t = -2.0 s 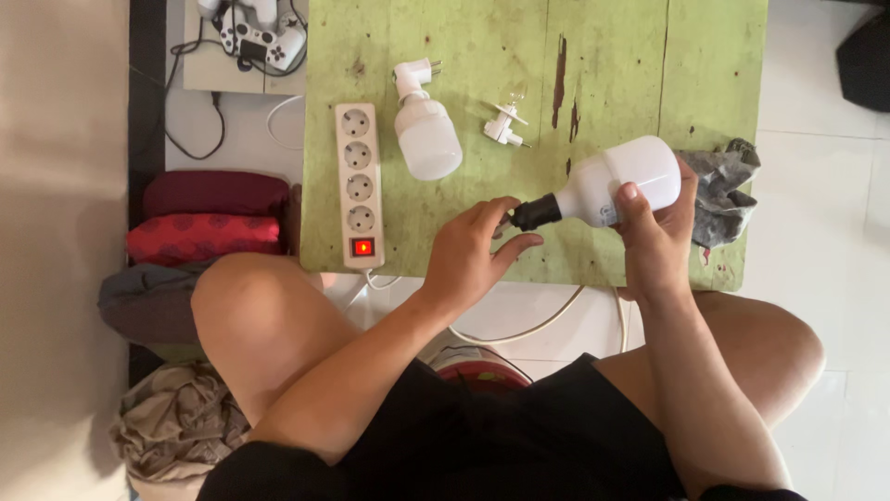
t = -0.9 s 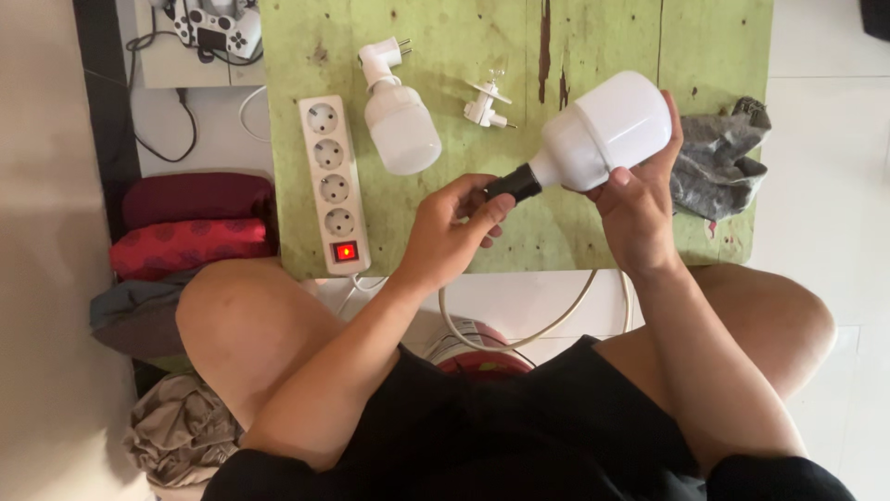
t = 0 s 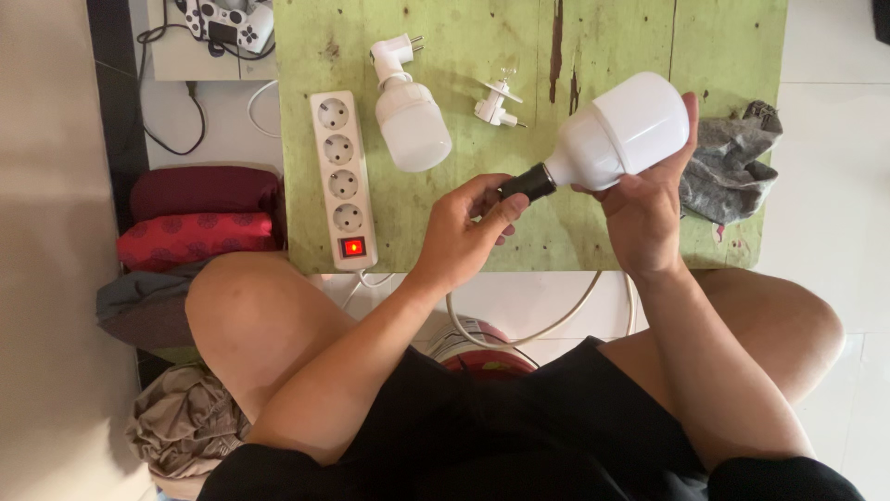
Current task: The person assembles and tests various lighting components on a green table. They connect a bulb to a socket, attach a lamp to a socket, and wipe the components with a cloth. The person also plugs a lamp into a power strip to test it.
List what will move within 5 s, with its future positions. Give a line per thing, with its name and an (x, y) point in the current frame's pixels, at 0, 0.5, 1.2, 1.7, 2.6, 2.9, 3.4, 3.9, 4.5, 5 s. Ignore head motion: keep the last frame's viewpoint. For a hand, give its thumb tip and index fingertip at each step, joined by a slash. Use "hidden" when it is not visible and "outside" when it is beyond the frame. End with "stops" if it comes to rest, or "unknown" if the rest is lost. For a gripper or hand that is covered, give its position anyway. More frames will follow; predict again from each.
large white LED bulb: (622, 132) (623, 134) (633, 133) (626, 136) (621, 142) (617, 141) (614, 132) (607, 121) (622, 143) (628, 139)
left hand: (524, 201)/(521, 188) (523, 201)/(521, 191) (528, 203)/(527, 196) (522, 201)/(522, 200) (515, 197)/(517, 196) (522, 203)/(516, 195) (510, 193)/(512, 187) (521, 202)/(515, 194) (530, 212)/(520, 204) (518, 200)/(523, 212)
right hand: (634, 184)/(690, 105) (614, 180)/(690, 113) (637, 185)/(695, 111) (616, 178)/(689, 112) (630, 185)/(674, 110) (636, 183)/(666, 102) (658, 159)/(657, 108) (653, 168)/(671, 101) (604, 166)/(675, 115) (601, 184)/(686, 117)

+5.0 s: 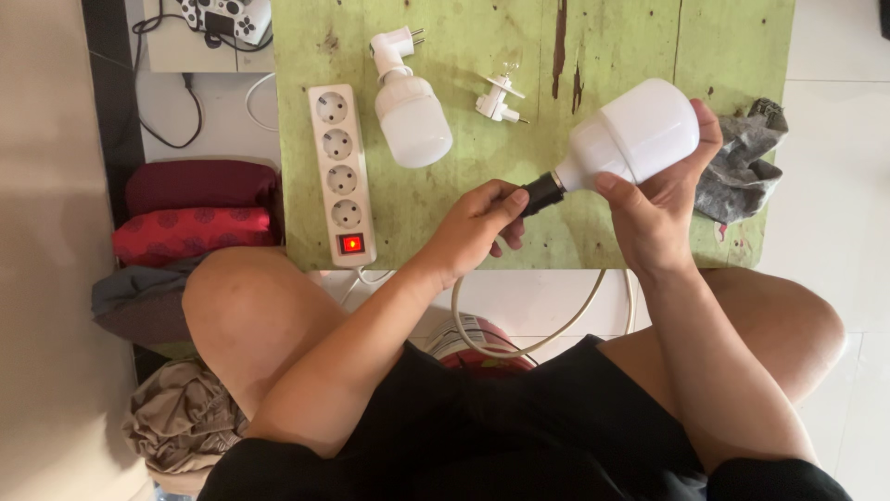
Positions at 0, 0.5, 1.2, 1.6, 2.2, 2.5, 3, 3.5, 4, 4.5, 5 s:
large white LED bulb: (634, 135) (617, 147) (601, 100) (590, 78) (569, 86) (569, 86) (569, 86) (569, 86) (593, 77) (592, 68) (578, 68)
black bulb socket: (538, 195) (530, 197) (526, 203) (523, 203) (524, 203) (518, 202) (520, 205) (512, 199) (518, 193) stops
left hand: (521, 196)/(526, 208) (521, 202)/(515, 200) (524, 211)/(506, 197) (521, 211)/(504, 196) (520, 214)/(503, 196) (515, 213)/(498, 196) (516, 216)/(503, 200) (508, 208)/(500, 191) (514, 205)/(502, 188) stops
right hand: (606, 180)/(693, 112) (608, 156)/(652, 137) (585, 117)/(655, 70) (570, 94)/(648, 47) (678, 303)/(712, 319) (669, 352)/(678, 330) (878, 422)/(887, 392) (619, 164)/(678, 100) (572, 97)/(637, 38) (564, 100)/(638, 41) (571, 94)/(601, 28)

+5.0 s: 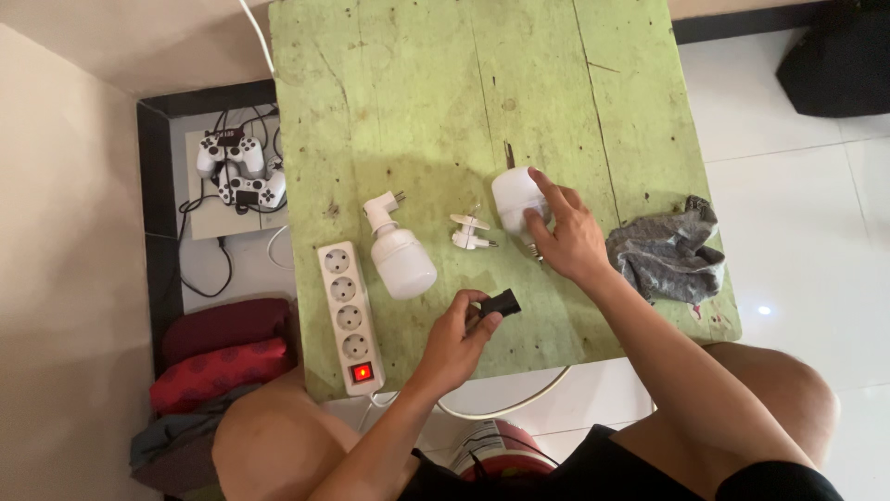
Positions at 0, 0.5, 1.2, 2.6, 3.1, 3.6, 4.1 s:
grey cloth: (667, 253) (667, 253) (667, 253) (667, 253) (650, 278) (656, 320) (548, 330)
left hand: (497, 316)/(485, 300) (498, 323)/(486, 307) (497, 326)/(484, 307) (489, 325)/(476, 307) (490, 325)/(477, 306) (489, 325)/(478, 306) (501, 338)/(492, 311)
right hand: (525, 215)/(537, 164) (520, 221)/(565, 165) (518, 217)/(565, 164) (583, 228)/(598, 189) (669, 285)/(670, 263) (673, 295)/(669, 300) (561, 325)/(552, 299)

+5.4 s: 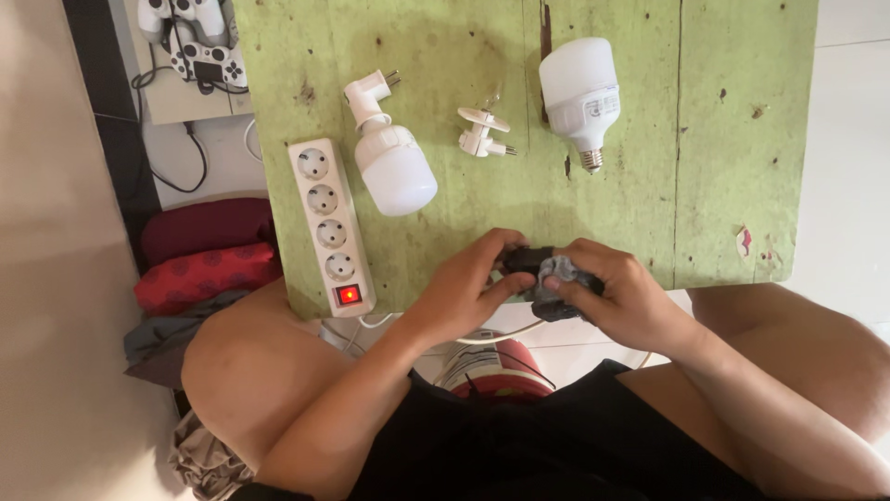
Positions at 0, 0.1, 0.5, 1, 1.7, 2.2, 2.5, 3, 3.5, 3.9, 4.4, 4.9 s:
black bulb socket: (526, 260) (525, 263) (520, 251) (512, 248) (516, 246) (518, 247) (524, 252) (512, 241) (523, 261) (516, 247) (517, 253) (513, 236)
grey cloth: (562, 285) (561, 288) (576, 273) (562, 276) (553, 293) (559, 280) (547, 306) (559, 275) (566, 293) (561, 294) (549, 289) (546, 275)
left hand: (529, 284)/(520, 243) (536, 281)/(530, 248) (541, 276)/(530, 236) (535, 272)/(523, 234) (534, 269)/(521, 231) (536, 272)/(524, 233) (539, 272)/(523, 231) (533, 260)/(519, 224) (534, 282)/(531, 243) (532, 270)/(523, 232) (531, 277)/(529, 233) (533, 260)/(526, 223)
right hand: (551, 287)/(545, 273) (550, 292)/(541, 271) (568, 271)/(565, 249) (560, 264)/(551, 242) (542, 290)/(540, 252) (561, 259)/(557, 241) (554, 258)/(554, 229) (569, 260)/(547, 238) (566, 273)/(555, 265) (560, 251)/(554, 233) (558, 261)/(556, 252) (555, 266)/(557, 233)

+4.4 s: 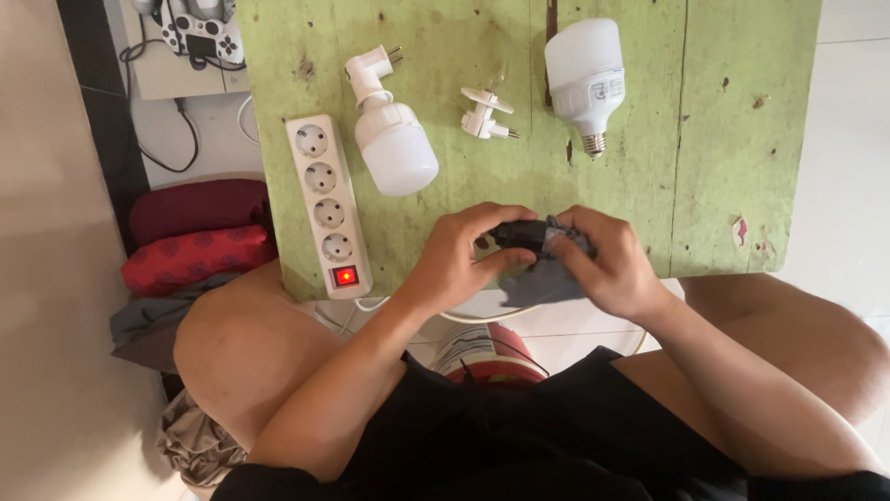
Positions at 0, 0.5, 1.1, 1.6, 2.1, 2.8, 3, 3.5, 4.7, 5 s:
black bulb socket: (519, 235) (514, 218) (521, 223) (516, 220) (530, 235) (516, 223) (521, 233) (519, 224) (520, 227) (514, 216)
grey cloth: (549, 273) (548, 258) (553, 263) (546, 233) (554, 284) (556, 244) (566, 278) (611, 237) (561, 264) (579, 267)
left hand: (532, 260)/(531, 215) (534, 242)/(528, 205) (537, 245)/(529, 207) (531, 241)/(533, 212) (542, 260)/(542, 216) (536, 248)/(534, 215) (534, 262)/(535, 222) (523, 249)/(534, 210) (538, 254)/(537, 211) (530, 240)/(529, 197)
right hand: (558, 245)/(557, 236) (556, 249)/(560, 215) (559, 228)/(556, 223) (576, 230)/(558, 216) (564, 235)/(550, 243) (567, 248)/(555, 224) (566, 252)/(549, 244) (622, 211)/(627, 204) (549, 274)/(534, 237) (568, 267)/(555, 246)

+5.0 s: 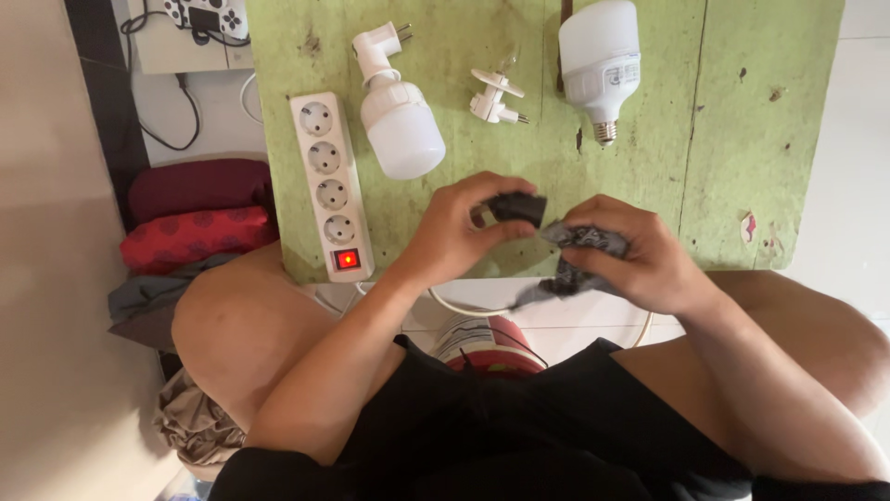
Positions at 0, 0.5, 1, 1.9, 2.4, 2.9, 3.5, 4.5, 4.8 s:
large white LED bulb: (599, 63) (599, 63) (599, 63) (599, 63) (599, 63) (607, 61) (512, 182) (543, 225) (529, 229)
black bulb socket: (517, 207) (503, 216) (511, 207) (527, 190) (513, 173) (514, 173) hidden hidden (524, 164)
grey cloth: (581, 260) (543, 211) (553, 261) (628, 207) (605, 211) (597, 191) (638, 253) (617, 206) (618, 212)
left hand: (533, 232)/(532, 189) (527, 234)/(524, 204) (528, 248)/(548, 211) (515, 213)/(512, 170) (502, 212)/(505, 166) (512, 190)/(507, 157) (534, 237)/(491, 126) (565, 266)/(527, 164) (522, 185)/(519, 174)
right hand: (571, 261)/(557, 239) (546, 239)/(537, 196) (583, 198)/(576, 208) (630, 172)/(648, 151) (607, 174)/(617, 136) (612, 139)/(619, 123) (680, 181)/(659, 137) (627, 169)/(622, 181) (621, 203)/(632, 205)

